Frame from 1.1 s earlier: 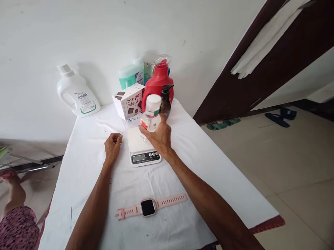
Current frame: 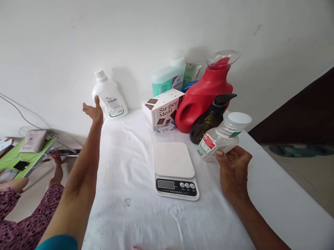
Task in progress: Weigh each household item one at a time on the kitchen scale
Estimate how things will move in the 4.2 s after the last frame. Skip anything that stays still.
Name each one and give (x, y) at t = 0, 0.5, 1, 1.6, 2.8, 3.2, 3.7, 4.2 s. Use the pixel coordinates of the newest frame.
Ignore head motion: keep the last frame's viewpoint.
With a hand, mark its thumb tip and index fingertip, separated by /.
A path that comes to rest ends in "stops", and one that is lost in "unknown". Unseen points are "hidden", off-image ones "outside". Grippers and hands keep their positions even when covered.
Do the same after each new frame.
large white detergent jug: (110, 97) (110, 99) (92, 127) (141, 134) (162, 128) (162, 128) (162, 128) (161, 131)
left hand: (97, 97)/(86, 103) (101, 94)/(100, 104) (85, 122)/(81, 135) (122, 146)/(105, 158) (115, 146)/(128, 153) (131, 154)/(130, 164) (128, 153)/(130, 160) (162, 148)/(148, 158)
right hand: (214, 150)/(230, 147) (225, 150)/(226, 146) (234, 147)/(230, 147) (245, 150)/(237, 149) (260, 151)/(237, 148) (263, 152)/(238, 150) (261, 150)/(236, 149) (323, 196)/(275, 184)

